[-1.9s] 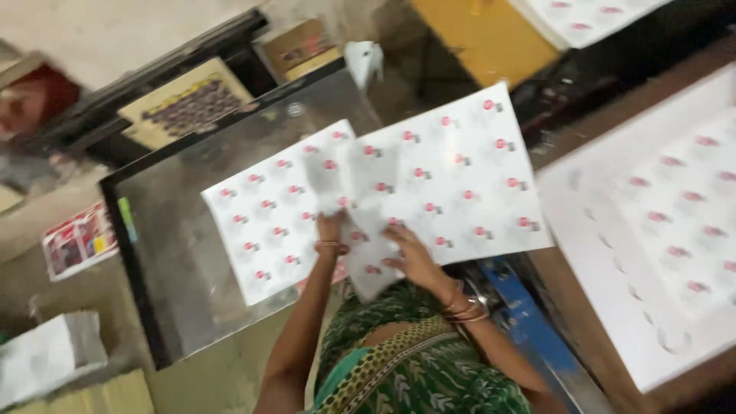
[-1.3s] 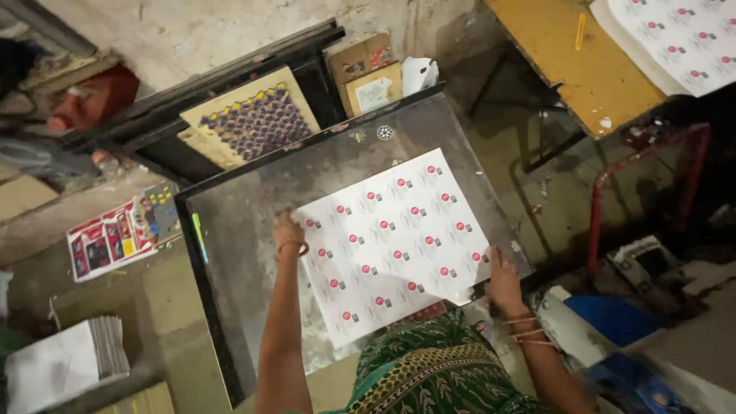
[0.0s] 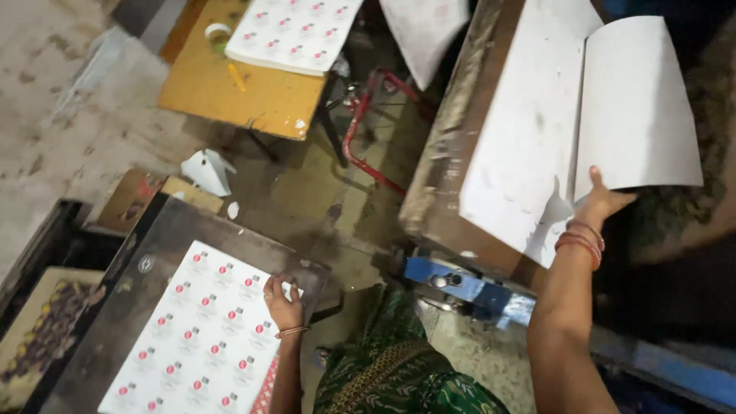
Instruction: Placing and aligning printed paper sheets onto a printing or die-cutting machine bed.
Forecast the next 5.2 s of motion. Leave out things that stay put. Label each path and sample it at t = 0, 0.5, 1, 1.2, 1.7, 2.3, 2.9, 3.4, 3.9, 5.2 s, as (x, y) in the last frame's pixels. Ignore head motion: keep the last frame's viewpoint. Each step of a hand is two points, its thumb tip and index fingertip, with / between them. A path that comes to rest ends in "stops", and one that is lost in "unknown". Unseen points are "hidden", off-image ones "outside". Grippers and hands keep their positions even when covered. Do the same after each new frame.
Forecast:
white sheet with red printed logos: (633, 109) (311, 216) (212, 359) (210, 360) (193, 356) (193, 356) (193, 356) hidden hidden hidden
white sheet with red printed logos: hidden (432, 146) (432, 146) (432, 146) (432, 146) (432, 146) (328, 227) (203, 367) (215, 360) (199, 342)
white sheet with red printed logos: hidden hidden hidden hidden hidden hidden (438, 113) hidden hidden (466, 163)
left hand: (293, 285)/(283, 275) (266, 294)/(260, 292) outside (140, 405)/(123, 399) (151, 380)/(131, 380) (280, 282)/(270, 269) (297, 296)/(285, 288) outside (137, 398)/(136, 389) (315, 286)/(302, 272)
right hand: (594, 170)/(638, 179) (305, 338)/(283, 314) (294, 350)/(269, 316) (310, 321)/(283, 283) (322, 298)/(316, 288) (624, 198)/(694, 195) (302, 307)/(288, 293) (293, 357)/(269, 333) (312, 313)/(302, 285) (427, 193)/(428, 185)

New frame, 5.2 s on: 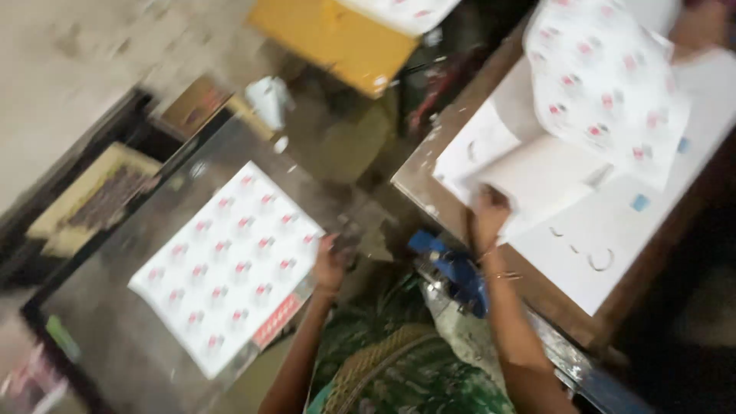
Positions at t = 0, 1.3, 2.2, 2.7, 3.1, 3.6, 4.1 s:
white sheet with red printed logos: (541, 184) (233, 286) (217, 266) (217, 266) hidden hidden hidden
white sheet with red printed logos: (604, 86) hidden outside (371, 198) (224, 295) (244, 283) (216, 283)
left hand: (344, 251)/(337, 234) (153, 293)/(142, 284) (330, 240)/(322, 223) (298, 243)/(295, 250) (162, 331)/(157, 329) (166, 291)/(154, 289) (261, 268)/(252, 256)
right hand: (483, 198)/(487, 191) (331, 272)/(329, 251) (697, 250)/outside (323, 286)/(308, 259) (312, 303)/(297, 274) (331, 280)/(332, 246) (395, 270)/(396, 272)

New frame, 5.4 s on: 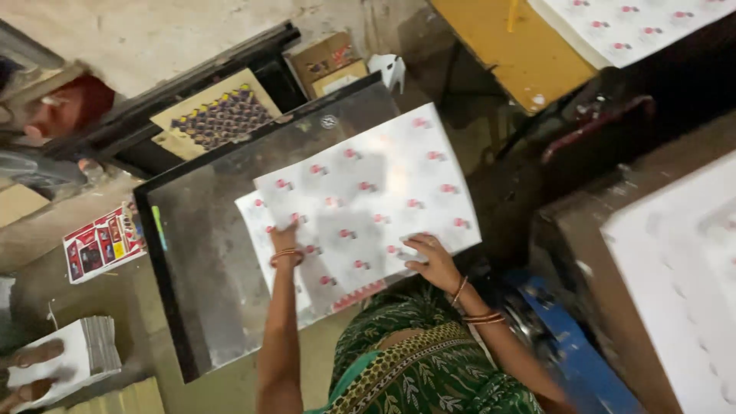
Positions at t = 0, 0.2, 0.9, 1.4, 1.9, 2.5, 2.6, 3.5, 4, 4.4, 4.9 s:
white sheet with red printed logos: (368, 207) (332, 222) (344, 223) (344, 223) (344, 223) (344, 223) hidden hidden hidden hidden hidden
white sheet with red printed logos: hidden hidden hidden hidden outside (364, 211) (332, 222) (334, 215) stops
white sheet with red printed logos: hidden hidden hidden hidden outside outside outside outside outside outside (385, 204)
left hand: (298, 221)/(295, 217) (264, 222)/(259, 223) (270, 207)/(262, 198) (432, 230)/(434, 211) (458, 246)/(463, 230) (291, 224)/(285, 223) (265, 233)/(261, 231) (286, 210)/(276, 196) (412, 220)/(411, 204) (449, 241)/(449, 223) (308, 219)/(305, 226)
right hand: (406, 265)/(405, 242) (395, 270)/(393, 245) (435, 265)/(443, 240) outside outside (403, 265)/(404, 242) (396, 270)/(394, 245) (434, 273)/(443, 256) outside outside (398, 275)/(394, 246)

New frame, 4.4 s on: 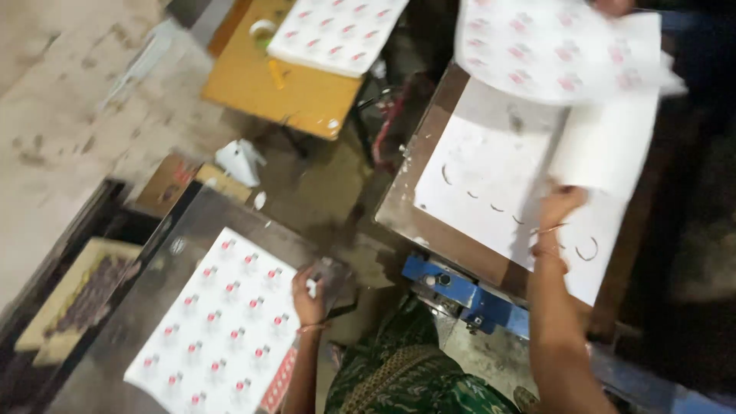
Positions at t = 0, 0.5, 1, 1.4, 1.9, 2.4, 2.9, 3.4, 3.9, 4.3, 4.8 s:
white sheet with red printed logos: (607, 144) (250, 292) (239, 337) (245, 336) (232, 318) (232, 318) (232, 318) hidden hidden hidden hidden
white sheet with red printed logos: (558, 48) hidden hidden hidden hidden (682, 123) (305, 246) (232, 352) (240, 347) (214, 339) (214, 339)
white sheet with red printed logos: hidden hidden hidden hidden hidden (558, 22) (558, 22) hidden hidden hidden (691, 138)
left hand: (323, 281)/(312, 267) (202, 350)/(207, 357) (150, 384)/(133, 377) (147, 370)/(140, 365) (291, 290)/(282, 278) (331, 263)/(323, 250) (256, 312)/(251, 315) (157, 408)/(140, 409) (158, 375)/(148, 372) (249, 317)/(238, 308) (304, 275)/(293, 261)
right hand: (555, 185)/(558, 183) (294, 344)/(273, 323) (330, 319)/(300, 287) (331, 312)/(321, 278) (473, 250)/(472, 261) (618, 183)/(648, 194) (312, 329)/(295, 306) (319, 330)/(294, 295) (328, 325)/(317, 289) (411, 267)/(410, 270) (641, 205)/(680, 217)

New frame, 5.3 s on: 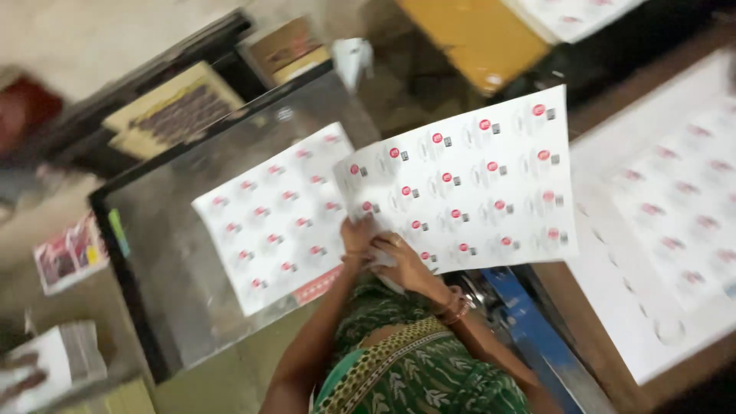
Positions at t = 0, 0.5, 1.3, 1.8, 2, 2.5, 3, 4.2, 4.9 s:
white sheet with red printed logos: (460, 186) (306, 231) (301, 207) (301, 207) (301, 207) (301, 207) hidden hidden hidden
white sheet with red printed logos: (679, 207) hidden hidden outside outside (413, 196) (301, 233) (323, 241) (323, 241)
white sheet with red printed logos: hidden hidden hidden hidden outside outside outside outside (469, 204)
left hand: (365, 221)/(362, 217) (225, 234)/(214, 229) (305, 213)/(297, 198) (394, 222)/(391, 206) (400, 230)/(398, 213) (332, 216)/(330, 215) (223, 222)/(211, 216) (362, 222)/(361, 209) (372, 219)/(362, 217)
right hand: (386, 261)/(382, 235) (362, 270)/(361, 232) (437, 265)/(439, 265) outside outside (374, 271)/(368, 245) (391, 266)/(383, 234) outside (405, 278)/(407, 252)

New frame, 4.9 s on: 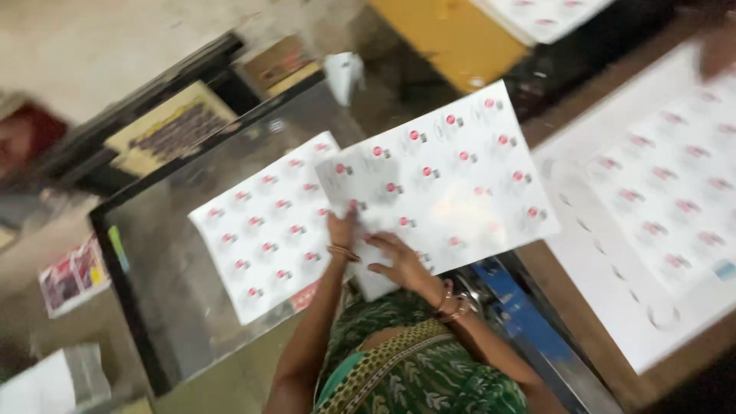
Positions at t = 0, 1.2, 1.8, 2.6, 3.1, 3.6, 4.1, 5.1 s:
white sheet with red printed logos: (437, 190) (284, 220) (284, 220) (284, 220) hidden hidden hidden hidden
white sheet with red printed logos: (673, 190) (673, 190) (673, 190) (340, 202) (276, 240) (286, 227) stops
white sheet with red printed logos: hidden hidden hidden (589, 206) hidden hidden hidden (320, 202)
left hand: (349, 212)/(341, 212) (242, 223)/(229, 211) (372, 213)/(371, 198) (274, 236)/(269, 222) (200, 241)/(184, 232) (207, 222)/(189, 215) (372, 223)/(370, 207) (265, 225)/(261, 227)
right hand: (374, 263)/(375, 237) (381, 268)/(386, 246) outside (337, 263)/(331, 235) (364, 267)/(354, 226) (370, 263)/(375, 232) (681, 339)/(655, 331) (351, 263)/(344, 238)

